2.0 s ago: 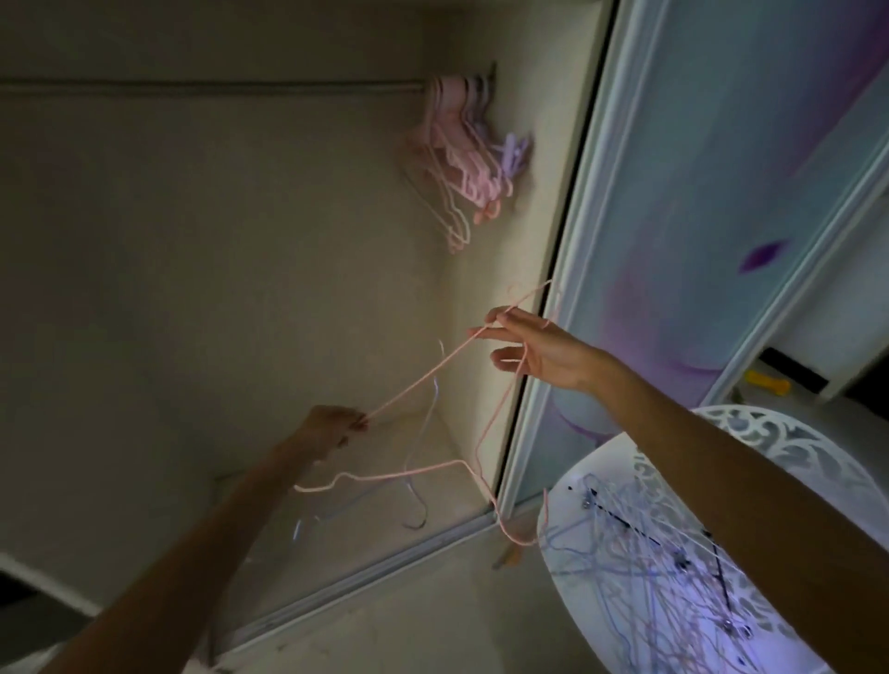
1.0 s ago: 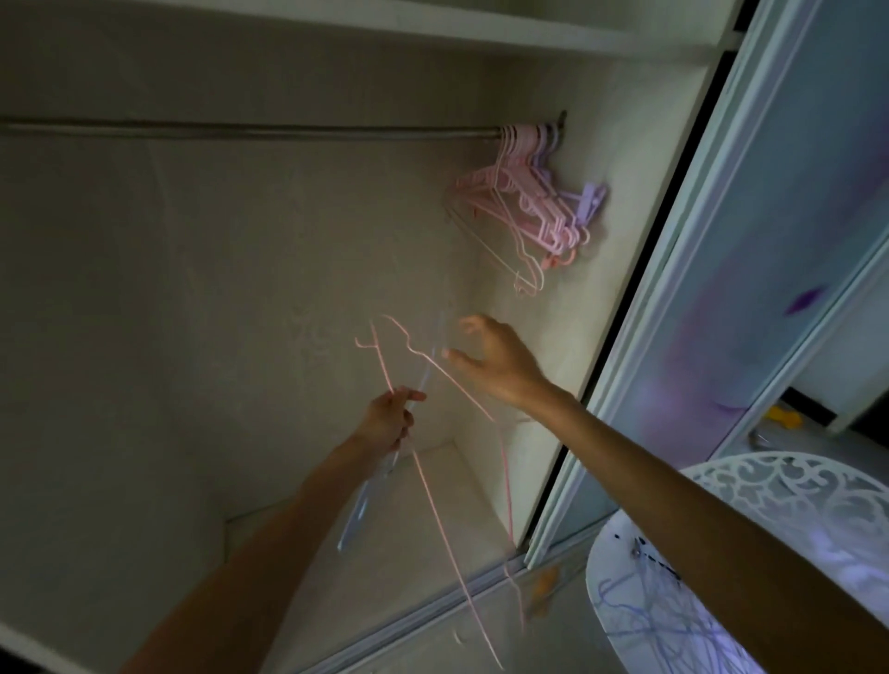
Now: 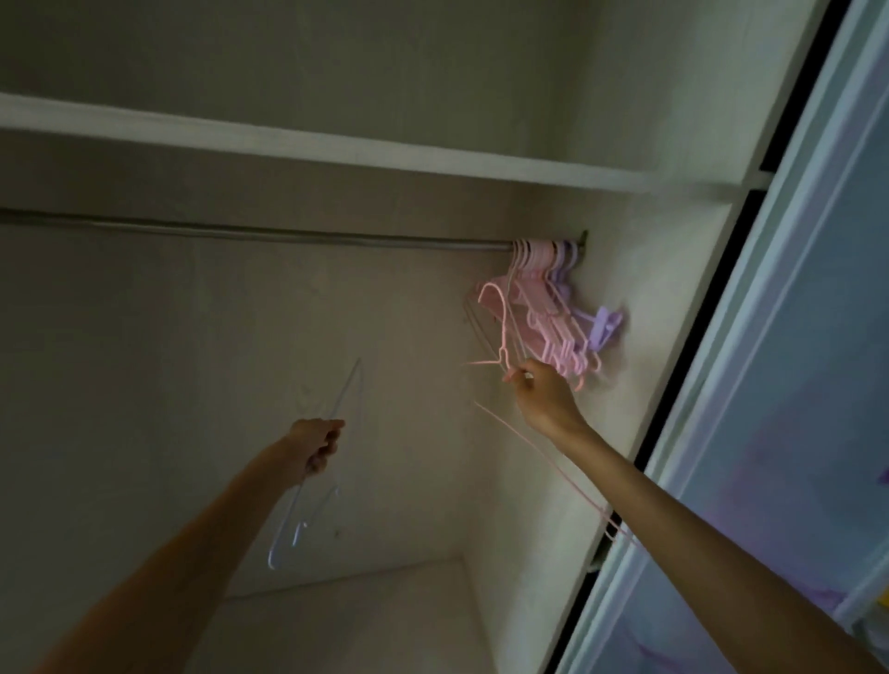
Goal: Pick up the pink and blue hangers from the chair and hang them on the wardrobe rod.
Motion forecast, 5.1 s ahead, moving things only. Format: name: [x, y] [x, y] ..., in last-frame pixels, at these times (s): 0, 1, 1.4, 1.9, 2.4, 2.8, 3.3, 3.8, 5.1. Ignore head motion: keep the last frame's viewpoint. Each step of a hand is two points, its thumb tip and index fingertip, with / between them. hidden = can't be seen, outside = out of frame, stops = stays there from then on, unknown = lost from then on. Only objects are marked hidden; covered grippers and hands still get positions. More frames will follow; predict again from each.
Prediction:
pink wire hanger: [535, 424] [444, 339] [459, 341] [487, 334] stops
blue wire hanger: [317, 466] [305, 376] [294, 385] [303, 383] [321, 422] [313, 517] [349, 483] [465, 341] [482, 342]
left hand: [331, 429]/[346, 431] [320, 338]/[334, 338] [307, 348]/[322, 348] [296, 355]/[313, 353] [298, 438]/[310, 444] [245, 378]/[273, 397] [373, 465]/[370, 467] [383, 269]/[381, 262] [365, 294]/[357, 222]
right hand: [516, 371]/[505, 379] [451, 259]/[464, 227] [492, 270]/[488, 239] [417, 341]/[416, 351] [351, 425]/[340, 430] [359, 440]/[355, 454] [364, 394]/[360, 416] [456, 288]/[447, 294] [496, 273]/[495, 241]

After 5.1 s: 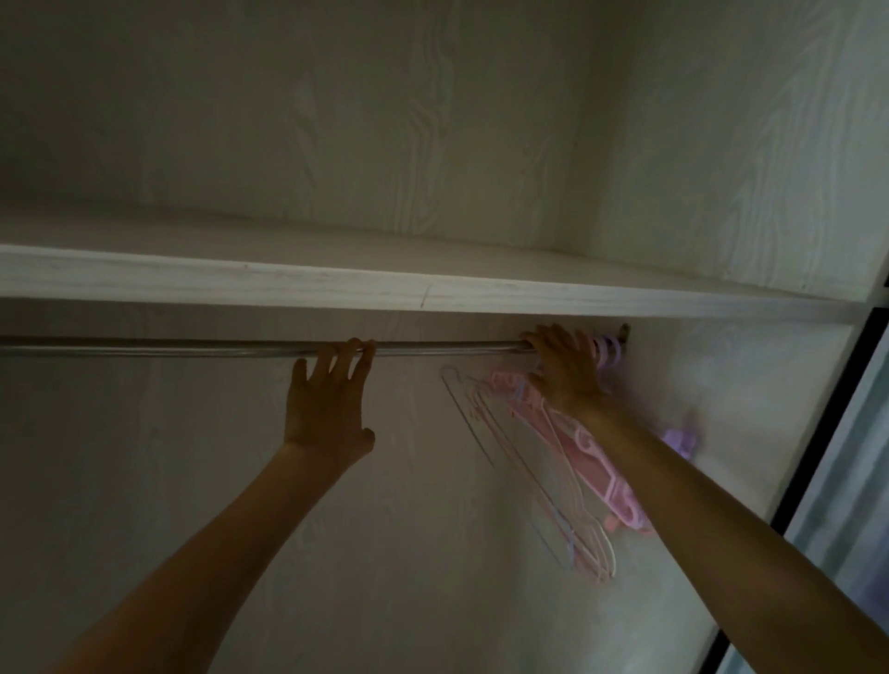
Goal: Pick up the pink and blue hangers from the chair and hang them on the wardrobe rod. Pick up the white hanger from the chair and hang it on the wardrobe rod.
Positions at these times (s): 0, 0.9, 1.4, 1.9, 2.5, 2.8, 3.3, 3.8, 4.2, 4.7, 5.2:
left hand: [380, 421]/[371, 329] [606, 586]/[618, 570] outside outside outside outside outside outside outside outside outside
right hand: [530, 376]/[525, 337] [674, 643]/[657, 636] outside outside outside outside outside outside outside outside outside

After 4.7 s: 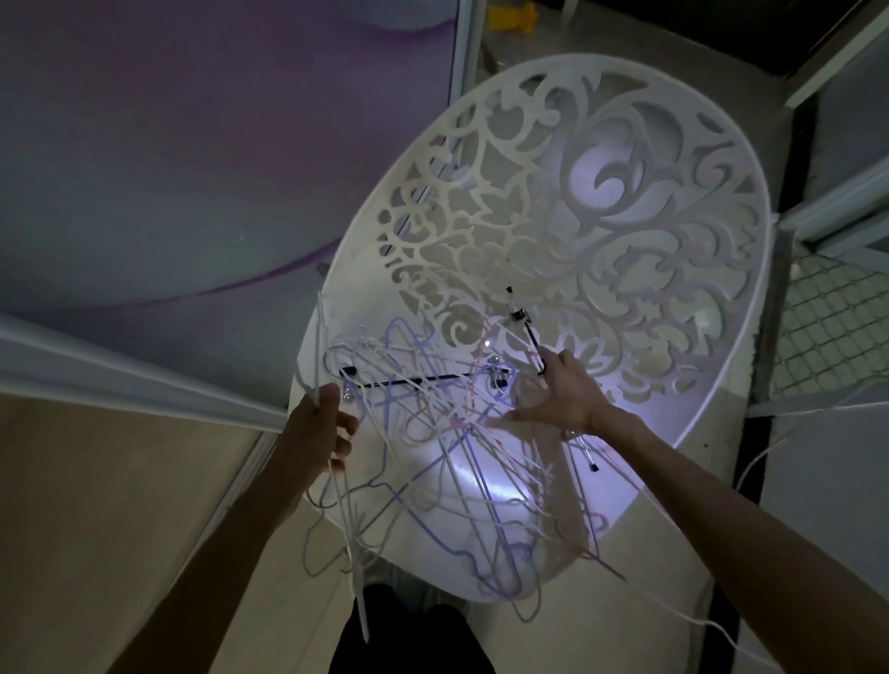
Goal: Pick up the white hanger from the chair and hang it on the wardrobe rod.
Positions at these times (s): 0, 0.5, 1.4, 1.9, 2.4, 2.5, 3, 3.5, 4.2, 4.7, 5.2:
white wire hanger: [336, 466] [325, 439] hidden hidden hidden hidden hidden hidden hidden hidden hidden
white wire hanger: [618, 507] [644, 516] hidden hidden hidden hidden hidden hidden hidden hidden hidden
left hand: [338, 381]/[354, 397] [320, 378]/[337, 360] unknown
right hand: [505, 416]/[536, 342] [519, 399]/[558, 371] unknown

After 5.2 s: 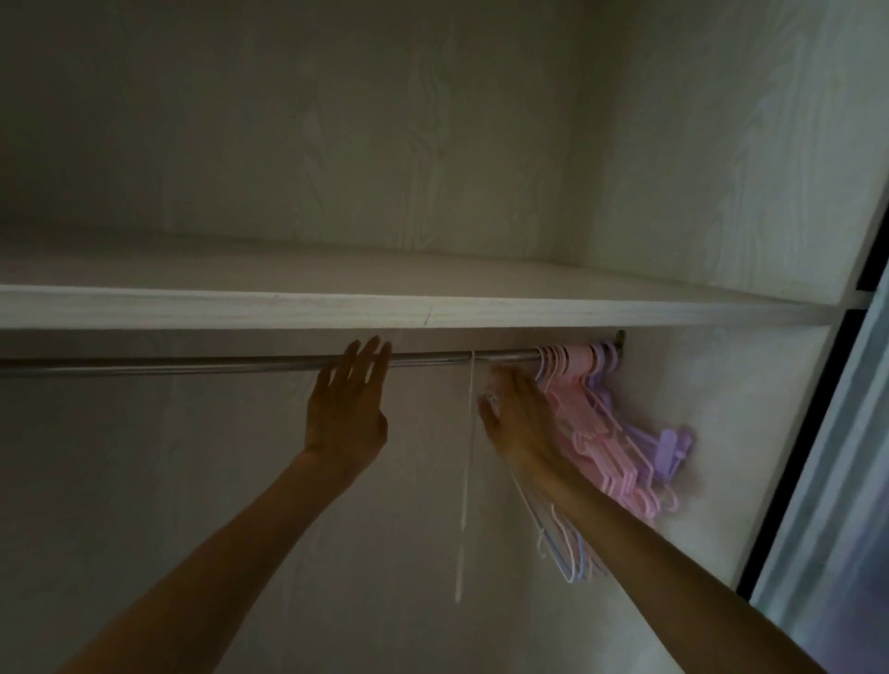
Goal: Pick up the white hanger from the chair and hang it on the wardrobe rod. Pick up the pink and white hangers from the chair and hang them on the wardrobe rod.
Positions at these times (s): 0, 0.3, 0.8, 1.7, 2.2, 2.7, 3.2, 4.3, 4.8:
white wire hanger: [467, 472] [433, 463] [531, 478] [550, 477] hidden hidden hidden hidden hidden
left hand: [383, 402]/[382, 334] [381, 417]/[379, 341] [386, 430]/[378, 345] outside outside outside outside outside outside
right hand: [487, 396]/[497, 370] [453, 373]/[458, 335] [527, 385]/[526, 344] outside outside outside outside outside outside

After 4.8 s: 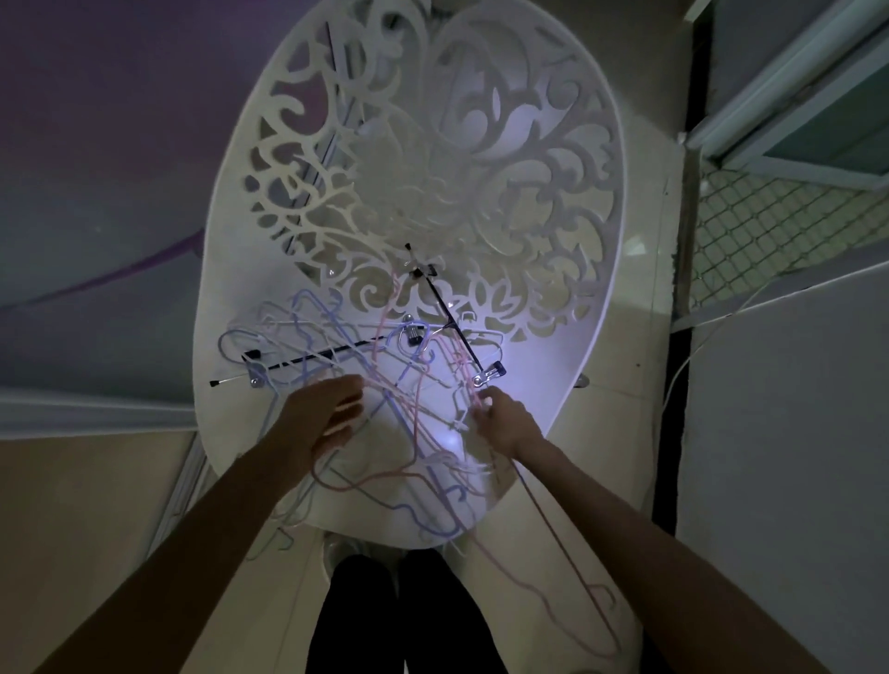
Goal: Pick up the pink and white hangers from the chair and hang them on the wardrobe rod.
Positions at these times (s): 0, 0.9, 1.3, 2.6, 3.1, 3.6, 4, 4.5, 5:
pink wire hanger: [500, 493] [505, 441] [356, 461] [178, 524] [198, 476] [292, 365] [283, 355] [281, 351] [242, 392]
white wire hanger: hidden hidden hidden [449, 346] [462, 349] [480, 339] [492, 333] [515, 333] [508, 369]
left hand: [360, 381]/[372, 384] [379, 379]/[404, 368] [290, 338]/[323, 326] [114, 463]/[147, 439] [139, 402]/[163, 389] [313, 315]/[290, 316] [330, 322]/[328, 311] [325, 311]/[328, 301] [207, 359]/[224, 353]
right hand: [472, 404]/[479, 400] [527, 341]/[519, 318] [381, 317]/[373, 298] [432, 363]/[443, 340] [440, 302]/[429, 308] [450, 303]/[443, 304] [479, 267]/[459, 266] [493, 250]/[481, 265] [504, 277]/[491, 304]

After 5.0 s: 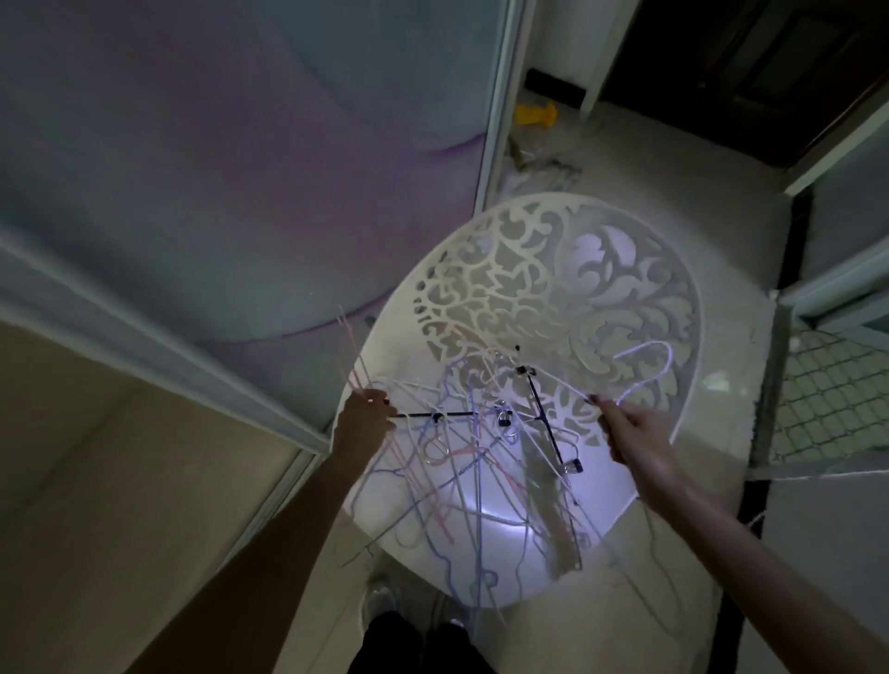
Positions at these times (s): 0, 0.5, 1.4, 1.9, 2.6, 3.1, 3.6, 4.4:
pink wire hanger: [389, 431] outside hidden hidden hidden hidden hidden hidden
white wire hanger: [583, 466] [490, 490] hidden hidden hidden hidden hidden hidden
left hand: [380, 402]/[392, 401] [103, 562]/[105, 598] unknown
right hand: [598, 394]/[584, 411] [431, 466]/[415, 494] unknown

